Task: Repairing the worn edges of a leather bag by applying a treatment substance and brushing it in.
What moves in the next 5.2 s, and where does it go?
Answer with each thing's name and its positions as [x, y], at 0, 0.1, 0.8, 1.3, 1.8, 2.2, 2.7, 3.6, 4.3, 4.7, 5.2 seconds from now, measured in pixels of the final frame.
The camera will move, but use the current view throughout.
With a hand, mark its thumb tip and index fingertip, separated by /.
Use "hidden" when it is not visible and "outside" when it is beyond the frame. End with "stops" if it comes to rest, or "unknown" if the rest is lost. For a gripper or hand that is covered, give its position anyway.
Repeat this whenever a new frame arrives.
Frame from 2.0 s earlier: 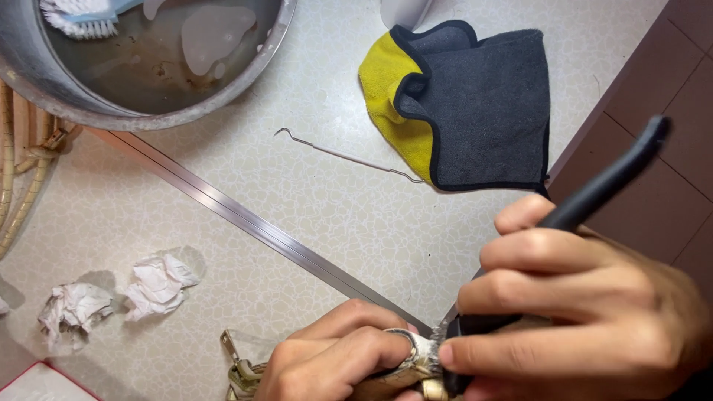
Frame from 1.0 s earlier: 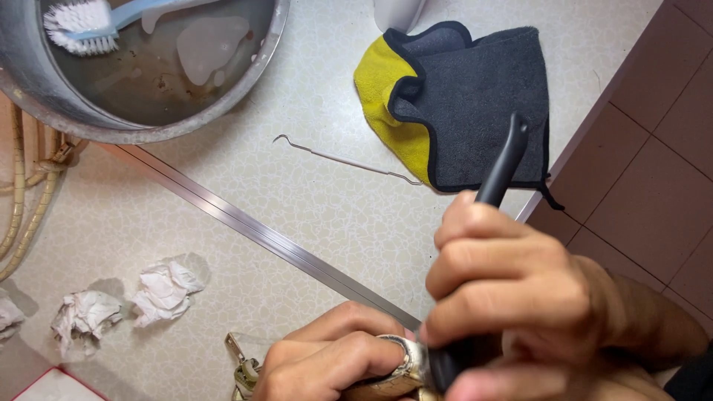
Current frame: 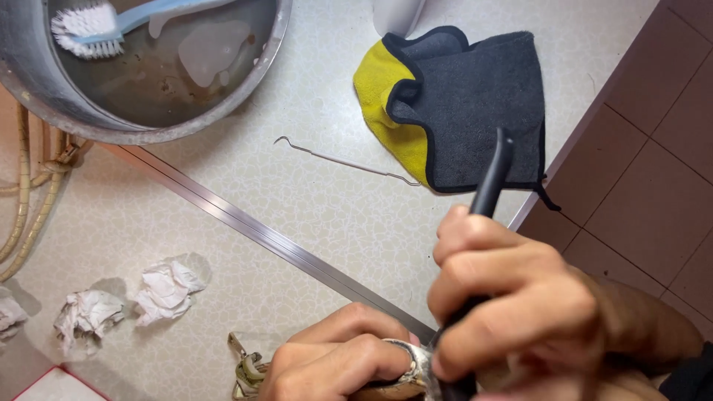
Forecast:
black-handled small brush: [479, 217] [484, 194] [502, 204] [551, 228] [532, 236] [526, 224] [518, 226] [564, 247] [555, 224] [470, 216] [480, 210]
left hand: [426, 367]/[418, 385] [429, 372]/[420, 388] [432, 378]/[418, 387] [432, 390]/[420, 370] [440, 374]/[415, 381] [438, 386]/[421, 374] [435, 385]/[416, 370] [432, 393]/[418, 371] [435, 393]/[412, 379] [431, 395]/[411, 379] [427, 400]/[409, 373]
right hand: [499, 383]/[442, 355] [468, 371]/[433, 333] [495, 356]/[450, 295] [453, 314]/[503, 355] [437, 323]/[501, 378] [434, 335]/[497, 360] [425, 319]/[501, 369] [473, 304]/[515, 370] [464, 317]/[501, 367] [447, 314]/[507, 352] [442, 305]/[517, 346]

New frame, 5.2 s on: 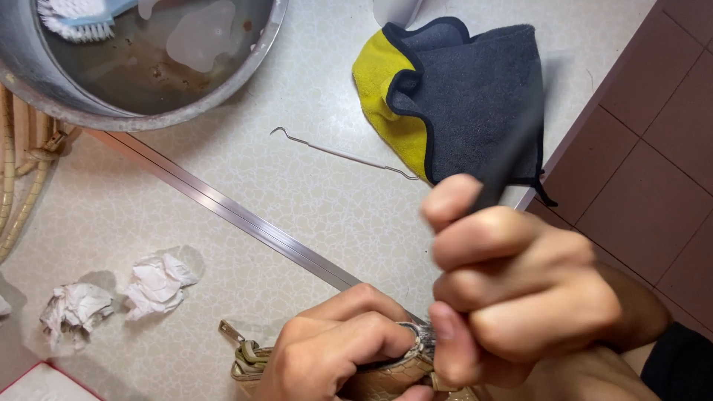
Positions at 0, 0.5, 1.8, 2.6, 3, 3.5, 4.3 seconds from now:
black-handled small brush: [487, 200] [520, 221] [551, 194] [545, 192] [560, 193] [535, 193] [536, 192]
beige leather bag: [390, 375] [397, 353] [397, 354] [397, 356] [406, 359] [400, 358] [394, 356]
left hand: [433, 391]/[412, 366] [428, 372]/[403, 344] [445, 368]/[424, 341] [447, 376]/[422, 345] [450, 377]/[421, 347] [444, 376]/[418, 346] [438, 372]/[410, 346]
right hand: [448, 296]/[523, 338] [525, 224]/[496, 240] [474, 331]/[461, 313] [480, 330]/[453, 311] [490, 330]/[456, 317] [474, 327]/[456, 314] [470, 320]/[453, 312]

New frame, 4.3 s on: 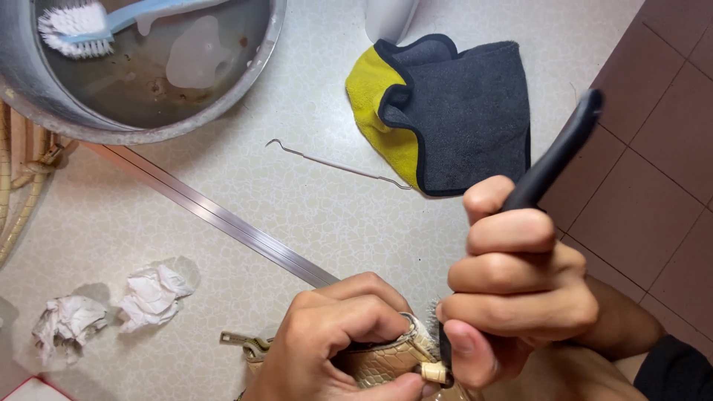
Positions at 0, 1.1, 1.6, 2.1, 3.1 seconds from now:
black-handled small brush: [520, 200] [395, 168] stops
beige leather bag: [388, 362] [377, 394] outside outside [373, 386]
white pump bottle: [389, 19] [389, 19] [389, 19] [408, 110] [451, 316]
left hand: [431, 377]/[404, 351] outside/[382, 394] outside outside/[386, 395] outside/[391, 375]
right hand: [460, 325]/[445, 317] [353, 166]/[377, 142] [388, 24]/outside unknown

